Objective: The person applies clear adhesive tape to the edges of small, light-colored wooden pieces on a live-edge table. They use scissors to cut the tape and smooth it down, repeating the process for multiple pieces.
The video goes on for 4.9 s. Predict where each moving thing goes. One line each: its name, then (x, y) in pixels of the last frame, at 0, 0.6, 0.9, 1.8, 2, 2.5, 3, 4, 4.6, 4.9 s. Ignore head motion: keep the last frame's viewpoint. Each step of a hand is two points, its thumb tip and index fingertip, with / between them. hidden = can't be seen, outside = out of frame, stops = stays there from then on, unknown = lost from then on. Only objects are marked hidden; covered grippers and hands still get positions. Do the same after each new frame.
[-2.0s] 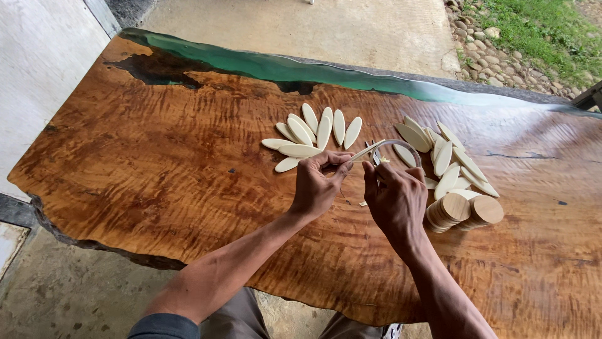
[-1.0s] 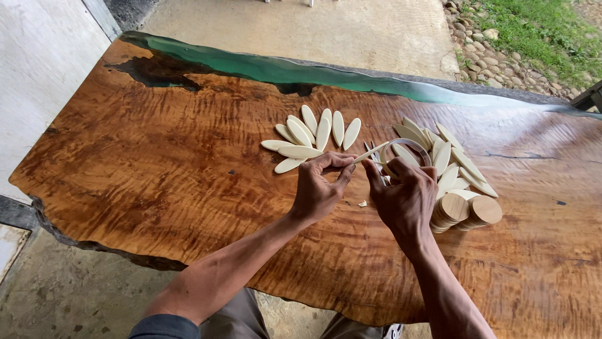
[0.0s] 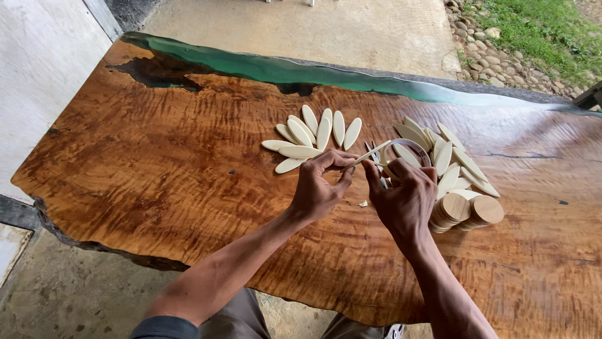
oval light wooden piece: (363, 157) (354, 164) (353, 162) (353, 155) (353, 156) (354, 157) (353, 157) (353, 157) (347, 172) (348, 180)
roll of adhesive tape: (407, 158) (386, 171) (385, 172) (402, 158) (405, 158) (400, 159) (398, 162) (396, 163) (390, 164) (389, 164)
left hand: (357, 167)/(356, 163) (353, 169)/(353, 159) (354, 164)/(353, 157) (350, 156)/(349, 153) (351, 155)/(350, 152) (350, 155)/(350, 152) (350, 156)/(350, 152) (351, 157)/(350, 154) (342, 178)/(356, 163) (352, 168)/(359, 185)
right hand: (365, 162)/(386, 180) (349, 168)/(374, 180) (350, 166)/(376, 176) (367, 160)/(389, 177) (361, 158)/(392, 174) (362, 154)/(388, 176) (365, 156)/(388, 182) (368, 158)/(387, 179) (352, 171)/(375, 172) (350, 174)/(372, 173)

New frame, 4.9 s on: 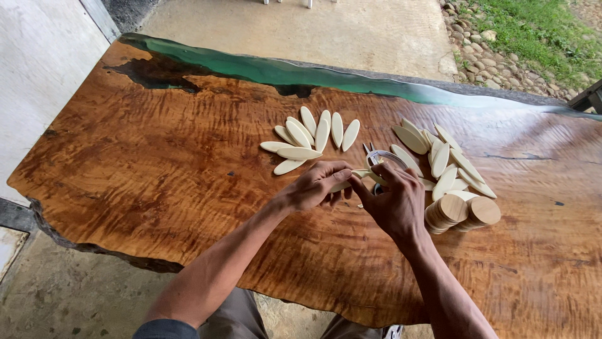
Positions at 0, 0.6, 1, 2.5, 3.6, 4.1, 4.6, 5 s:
oval light wooden piece: (346, 182) (352, 170) (352, 168) (351, 168) (345, 171) stops
left hand: (351, 170)/(358, 186) (347, 166)/(341, 183) (351, 167)/(350, 173) stops
right hand: (348, 175)/(371, 175) (369, 172)/(372, 181) (371, 169)/(375, 180) (368, 166)/(375, 180) (367, 170)/(369, 179) stops

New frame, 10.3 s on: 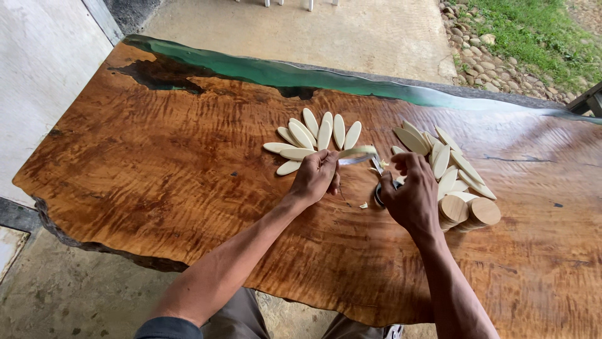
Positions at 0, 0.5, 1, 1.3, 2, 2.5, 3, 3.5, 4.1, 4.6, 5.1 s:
oval light wooden piece: (327, 174) (323, 183) (322, 183) (325, 182) (334, 183) (325, 170) (328, 172) (333, 180) (337, 188) stops
roll of adhesive tape: (357, 155) (360, 158) (362, 157) (364, 150) (369, 141) (349, 121) (351, 122) (363, 135) (375, 145) (378, 156) (376, 158)
black-handled scissors: (379, 170) (381, 172) (393, 164) (409, 154) (422, 156) (358, 186) (354, 185) (352, 180) stops
left hand: (340, 151)/(342, 170) (336, 156)/(337, 164) (340, 156)/(340, 165) (340, 154)/(342, 163) (344, 164)/(350, 159) (331, 149)/(338, 143) (335, 153)/(342, 145) (342, 160)/(351, 159) (345, 164)/(355, 167) (349, 165)/(356, 174) (351, 165)/(352, 179)
right hand: (388, 175)/(394, 162) (383, 195)/(395, 179) (391, 183)/(396, 164) (385, 159)/(405, 149) (392, 158)/(411, 151) (353, 211)/(361, 202) (348, 209)/(356, 201) (340, 202)/(351, 200) (349, 200)/(354, 187) (346, 202)/(357, 189) (349, 205)/(358, 191)

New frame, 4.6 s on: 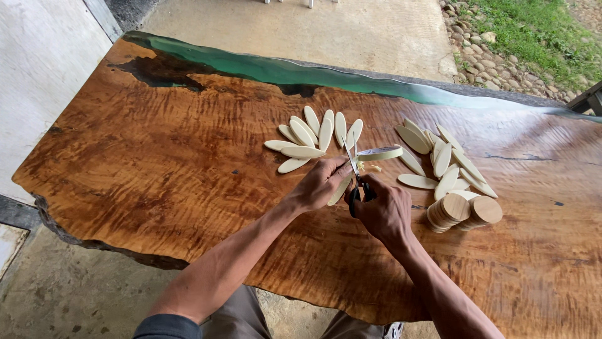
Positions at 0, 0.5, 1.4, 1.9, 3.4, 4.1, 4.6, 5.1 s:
oval light wooden piece: (340, 187) (339, 188) (338, 174) (330, 170) (329, 179) (327, 168) (330, 158) (330, 147)
roll of adhesive tape: (380, 153) (379, 155) (372, 157) (399, 156) (372, 172) (391, 163) stops
black-handled scissors: (356, 175) (356, 176) (361, 172) (394, 167) (417, 156) (438, 156) stops
left hand: (351, 162)/(358, 172) (353, 162)/(354, 177) (347, 160)/(350, 175) (339, 157)/(353, 158) (342, 164)/(354, 183) (339, 146)/(355, 156) (336, 148)/(342, 142) (335, 153)/(338, 127)
right hand: (348, 199)/(359, 187) (351, 202)/(360, 188) (351, 197)/(354, 187) (376, 178)/(391, 177) (382, 171)/(394, 161) (404, 161)/(415, 157) stops

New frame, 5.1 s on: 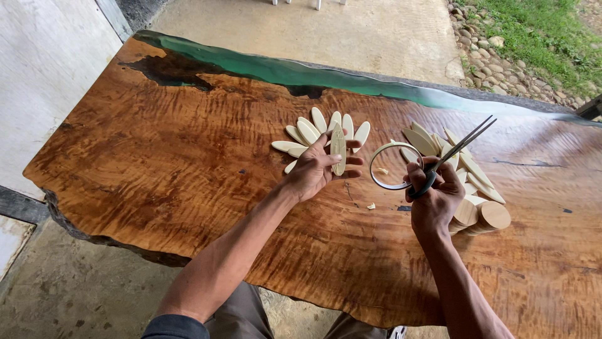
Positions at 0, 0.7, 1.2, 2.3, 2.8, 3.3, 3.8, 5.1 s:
oval light wooden piece: (338, 150) (344, 141) (350, 143) (347, 137) (344, 131) (322, 145) (323, 138) (323, 138)
roll of adhesive tape: (396, 166) (394, 166) (391, 168) (394, 168) (393, 168) (393, 169) (389, 168) (362, 169)
black-handled scissors: (445, 160) (442, 159) (437, 160) (440, 160) (440, 160) (438, 161) (432, 158) (393, 172)
left hand: (342, 155)/(346, 130) (344, 156)/(351, 129) (346, 145)/(357, 135) (348, 153)/(347, 130) (340, 141)/(332, 121) (319, 142)/(316, 137) (336, 137)/(334, 130) (353, 158)/(361, 150)
right hand: (409, 164)/(419, 161) (406, 163)/(417, 161) (404, 165)/(415, 163) (407, 165)/(417, 164) (406, 164)/(415, 163) (407, 166)/(416, 163) (401, 165)/(410, 161) (375, 184)/(390, 177)

